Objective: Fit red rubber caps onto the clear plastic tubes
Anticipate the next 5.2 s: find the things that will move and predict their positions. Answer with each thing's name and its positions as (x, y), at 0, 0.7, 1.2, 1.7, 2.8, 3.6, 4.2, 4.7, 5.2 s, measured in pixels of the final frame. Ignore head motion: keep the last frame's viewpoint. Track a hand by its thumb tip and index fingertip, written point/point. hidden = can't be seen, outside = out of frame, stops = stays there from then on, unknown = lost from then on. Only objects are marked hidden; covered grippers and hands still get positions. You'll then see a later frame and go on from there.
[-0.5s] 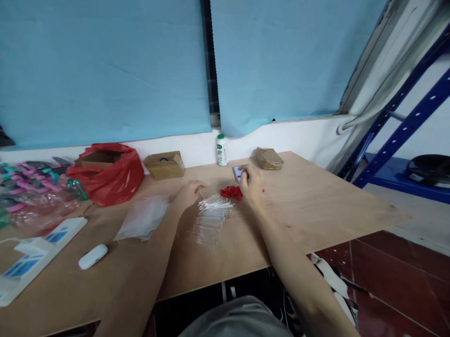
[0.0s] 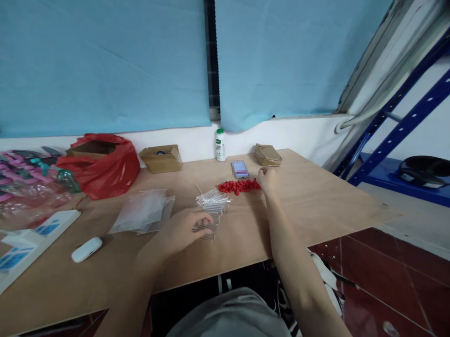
red rubber cap: hidden hidden hidden (254, 176) (216, 174) (215, 173) (216, 177) (217, 183) (214, 181)
clear plastic tube: hidden (199, 241) (200, 241) (203, 235) (207, 176) (205, 174) (206, 177) (207, 183) (206, 181)
left hand: (208, 229)/(211, 226) (203, 240)/(202, 241) (204, 241)/(204, 244) (207, 232)/(206, 236) (210, 179)/(213, 181) (205, 177)/(208, 176) (206, 180)/(207, 178) (209, 185)/(211, 184) (208, 184)/(211, 184)
right hand: (261, 172)/(259, 170) (252, 176)/(255, 178) (253, 179)/(256, 180) (253, 170)/(255, 173) (216, 176)/(214, 174) (215, 176)/(212, 173) (217, 181)/(214, 178) (216, 187)/(215, 186) (216, 185)/(214, 185)

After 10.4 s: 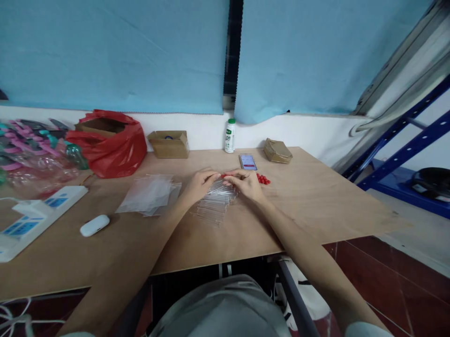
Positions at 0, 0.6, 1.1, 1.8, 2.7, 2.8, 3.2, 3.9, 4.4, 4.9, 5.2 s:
red rubber cap: (224, 175) (225, 171) (224, 175) (225, 170) (227, 177) (228, 177) (224, 188) (217, 223) (220, 225) stops
clear plastic tube: (215, 175) (217, 173) (216, 176) (216, 174) (215, 175) (215, 175) (210, 187) (202, 221) (204, 224) stops
left hand: (219, 175)/(221, 181) (219, 173)/(219, 180) (219, 177)/(216, 184) (218, 170)/(217, 182) (212, 177)/(212, 176) (208, 175)/(209, 174) (206, 172)/(211, 175) (209, 175)/(209, 182) (212, 229)/(211, 223) (210, 232)/(209, 230) (209, 233)/(206, 231)
right hand: (226, 178)/(224, 175) (228, 168)/(228, 169) (225, 173)/(227, 176) (230, 164)/(231, 169) (227, 181)/(223, 180) (227, 180)/(225, 179) (223, 191)/(220, 190) (214, 230)/(220, 228) (221, 225)/(224, 223) (224, 225)/(223, 225) (226, 225)/(223, 224)

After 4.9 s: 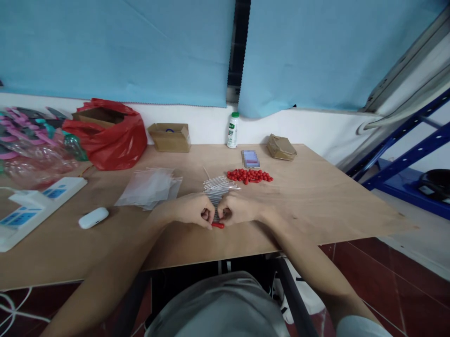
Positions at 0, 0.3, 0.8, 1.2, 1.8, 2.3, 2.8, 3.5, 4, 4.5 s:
red rubber cap: hidden hidden hidden hidden hidden hidden hidden (251, 176) (228, 181) (226, 181)
clear plastic tube: hidden hidden hidden (215, 205) (214, 182) (217, 183) (217, 183) (218, 185) (216, 182) (215, 182)
left hand: (210, 229)/(209, 226) (209, 229)/(206, 227) (209, 225)/(207, 223) (220, 213)/(212, 209) (216, 185)/(217, 185) (219, 187)/(220, 189) (220, 188)/(220, 191) (220, 188)/(221, 192) (217, 185)/(221, 187) (217, 183)/(220, 184)
right hand: (225, 222)/(223, 222) (226, 222)/(224, 221) (228, 222)/(225, 219) (238, 192)/(237, 189) (242, 173)/(249, 179) (248, 181)/(248, 181) (244, 175)/(244, 166) (252, 177)/(252, 180) (227, 183)/(226, 181) (225, 184)/(226, 183)

